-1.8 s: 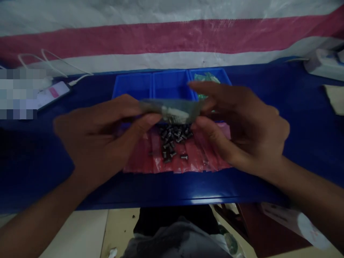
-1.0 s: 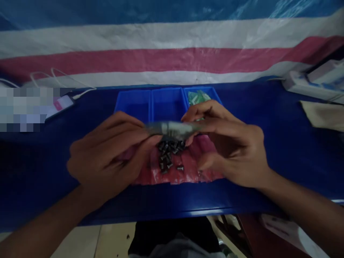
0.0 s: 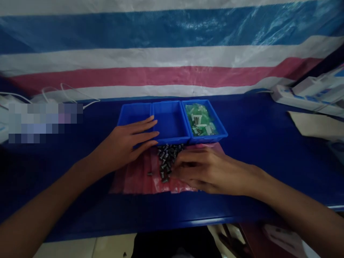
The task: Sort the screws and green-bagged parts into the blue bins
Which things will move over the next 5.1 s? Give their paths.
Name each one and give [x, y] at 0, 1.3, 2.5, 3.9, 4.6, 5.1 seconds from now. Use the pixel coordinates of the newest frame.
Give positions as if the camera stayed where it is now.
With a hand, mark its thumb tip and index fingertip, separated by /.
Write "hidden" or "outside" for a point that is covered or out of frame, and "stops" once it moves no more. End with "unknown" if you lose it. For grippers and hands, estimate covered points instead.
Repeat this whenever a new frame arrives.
dark metal screw: [174, 174] [178, 127] stops
left hand: [155, 142]/[161, 135] [148, 136]/[156, 133] [153, 142]/[160, 137] stops
right hand: [180, 180]/[171, 181] [180, 161]/[177, 166] [193, 133]/[185, 123] [185, 158]/[177, 157] [181, 162]/[185, 166] [182, 162]/[174, 160]

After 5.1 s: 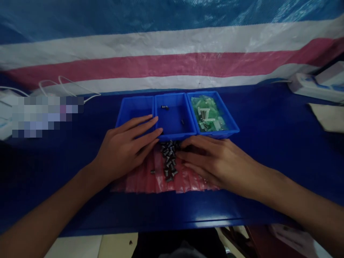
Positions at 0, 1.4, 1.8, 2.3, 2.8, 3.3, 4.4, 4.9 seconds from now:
dark metal screw: hidden hidden hidden [182, 148] [196, 125] [164, 119] stops
right hand: [187, 160]/[178, 159] [191, 155]/[180, 162] [188, 157]/[181, 160] [193, 149]/[181, 153] [202, 121]/[195, 120] [191, 165]/[173, 155] [182, 173]/[178, 181] [190, 160]/[181, 164]

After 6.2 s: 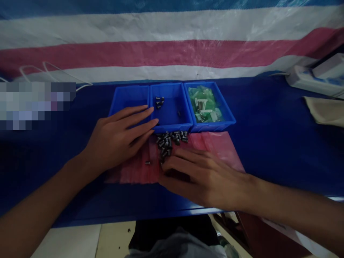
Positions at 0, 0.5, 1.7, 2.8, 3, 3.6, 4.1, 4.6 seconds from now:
small metal screw: [148, 163] [148, 163] [148, 163] [148, 163] [148, 163] [148, 163] [143, 162] [173, 132]
right hand: [166, 177]/[167, 184] [166, 176]/[165, 182] [166, 169]/[157, 170] [179, 157]/[165, 155] [169, 167]/[165, 170] [182, 136]/[177, 141] [149, 165]/[146, 172] [174, 136]/[164, 134]

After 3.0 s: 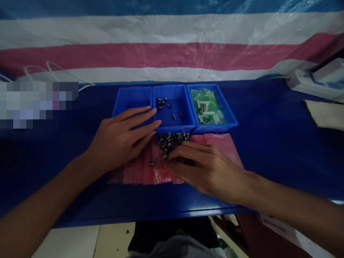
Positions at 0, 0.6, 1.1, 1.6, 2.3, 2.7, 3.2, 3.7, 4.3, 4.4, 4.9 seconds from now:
small metal screw: [150, 163] [150, 163] [145, 162] [177, 133] hidden hidden hidden hidden hidden hidden hidden
right hand: [172, 168]/[167, 171] [187, 137]/[181, 142] [152, 166]/[149, 173] [178, 137]/[169, 135] [191, 130]/[178, 118] [173, 159]/[166, 159] [175, 156]/[166, 161] [175, 152]/[169, 151] [172, 160]/[163, 166] [172, 158]/[165, 166] [178, 144]/[176, 150]

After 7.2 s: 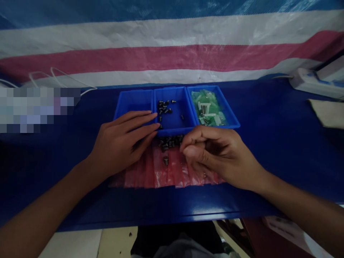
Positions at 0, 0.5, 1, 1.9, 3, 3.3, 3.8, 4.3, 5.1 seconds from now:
dark metal screw: [166, 161] [166, 161] [171, 155] hidden hidden hidden hidden hidden hidden
right hand: [182, 148]/[190, 159] [183, 153]/[169, 154] [179, 156]/[169, 158] [179, 152]/[167, 150] [176, 153]/[179, 160] [188, 136]/[177, 135] [184, 149]/[183, 158] [189, 131]/[178, 127] [187, 148]/[182, 145]

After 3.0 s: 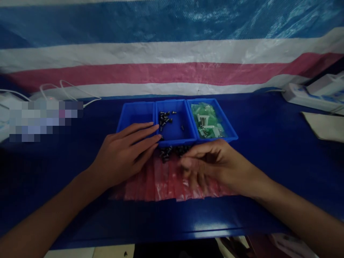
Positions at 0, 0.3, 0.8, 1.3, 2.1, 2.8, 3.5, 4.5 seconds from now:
right hand: [179, 166]/[181, 172] [189, 149]/[179, 147] [186, 160]/[185, 169] [191, 145]/[180, 140] [189, 160]/[184, 158] [195, 155]/[183, 155] [189, 160]/[184, 162] [187, 174]/[186, 171]

